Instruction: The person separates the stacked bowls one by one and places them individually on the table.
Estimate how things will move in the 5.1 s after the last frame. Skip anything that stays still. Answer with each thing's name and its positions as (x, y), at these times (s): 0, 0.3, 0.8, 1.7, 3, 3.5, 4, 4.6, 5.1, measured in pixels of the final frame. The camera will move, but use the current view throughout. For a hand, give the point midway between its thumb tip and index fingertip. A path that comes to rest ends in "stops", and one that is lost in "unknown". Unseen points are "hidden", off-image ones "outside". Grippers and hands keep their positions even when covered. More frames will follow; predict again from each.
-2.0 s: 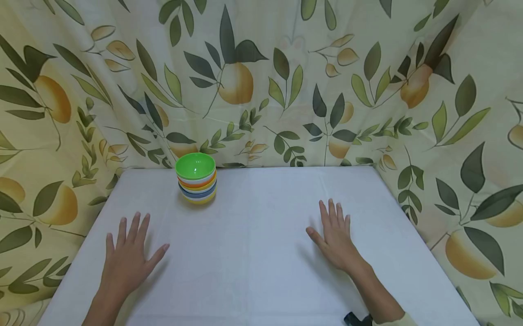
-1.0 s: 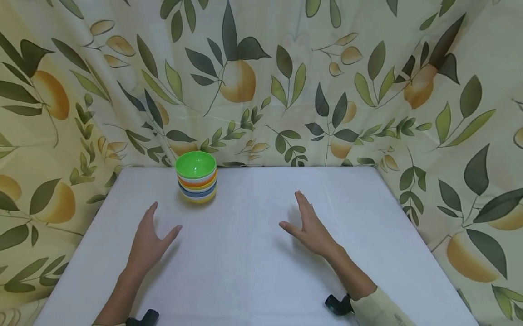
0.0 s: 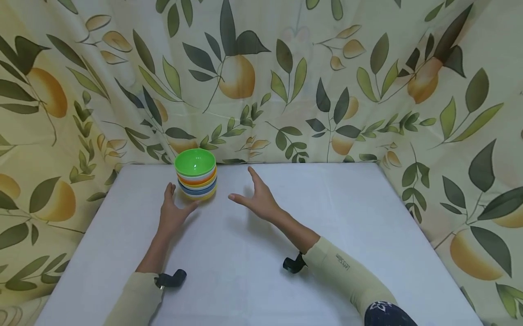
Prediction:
green bowl: (195, 163) (195, 163) (195, 163) (195, 162) (199, 156) (227, 155) (243, 166) (245, 176) (244, 180)
left hand: (193, 191) (196, 190) (199, 189) (204, 187) stops
right hand: (250, 180) (237, 173) (221, 167) (208, 163) (213, 157) (241, 156) (257, 166) (258, 176) (259, 180)

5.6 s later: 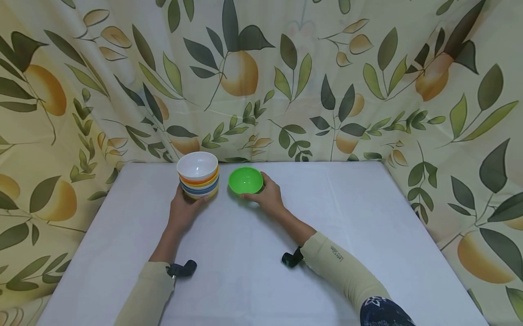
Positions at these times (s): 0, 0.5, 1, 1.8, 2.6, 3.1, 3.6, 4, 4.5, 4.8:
white bowl: (197, 167) (197, 167) (197, 167) (197, 167) (198, 164) (198, 161) (204, 158) (212, 159) (228, 163) (236, 167)
right hand: (258, 183) (259, 184) (261, 175) (221, 163) (209, 166) (210, 163) (213, 159) (222, 160) (236, 166) (246, 169)

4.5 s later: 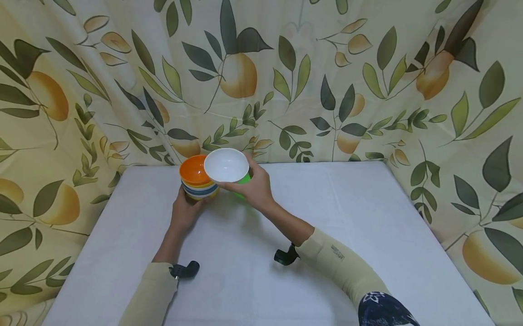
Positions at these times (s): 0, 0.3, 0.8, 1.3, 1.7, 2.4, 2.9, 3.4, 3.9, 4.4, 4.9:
white bowl: (226, 166) (235, 169) (253, 169) (267, 169) (277, 171) (282, 177) (283, 181) stops
right hand: (237, 168) (246, 171) (263, 170) (278, 170) (288, 172) (292, 179) (292, 182) (294, 186) (296, 185) (294, 173) (258, 165)

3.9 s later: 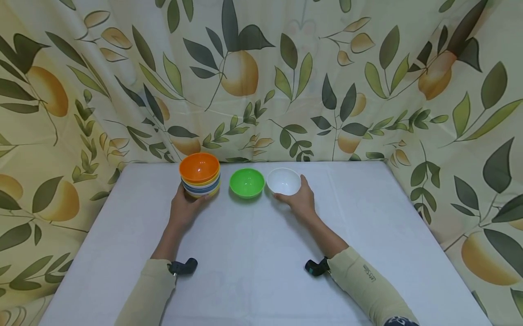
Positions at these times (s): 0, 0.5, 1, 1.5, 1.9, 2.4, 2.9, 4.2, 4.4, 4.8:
orange bowl: (199, 168) (199, 168) (199, 168) (199, 168) (204, 167) (205, 166) (204, 164) (247, 166) (258, 167) (279, 170)
right hand: (296, 184) (294, 172) (258, 163) (225, 164) (217, 170) (216, 168) (215, 164) (258, 165) (270, 167) (290, 170)

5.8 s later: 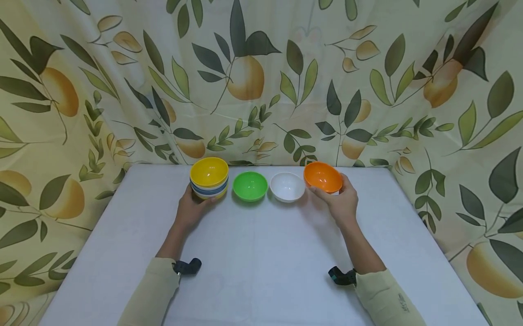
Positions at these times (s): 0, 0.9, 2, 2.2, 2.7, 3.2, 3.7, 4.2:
orange bowl: (323, 178) (327, 189) stops
right hand: (332, 178) (339, 190) (339, 191) (341, 190) (338, 179) (309, 171) (287, 168) (261, 162)

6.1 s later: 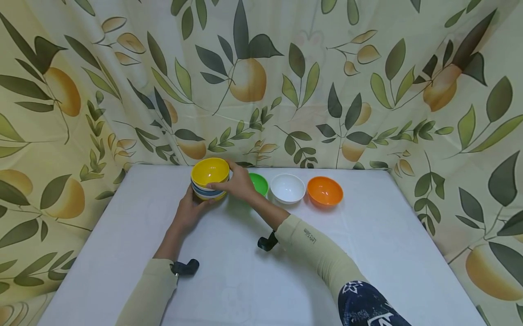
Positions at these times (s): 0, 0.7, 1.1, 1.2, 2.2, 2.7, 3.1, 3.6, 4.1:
yellow bowl: (210, 172) (212, 169) (218, 180) (220, 183) (229, 216) (230, 220) (229, 219) stops
right hand: (225, 171) (227, 168) (235, 178) (235, 181) (245, 215) stops

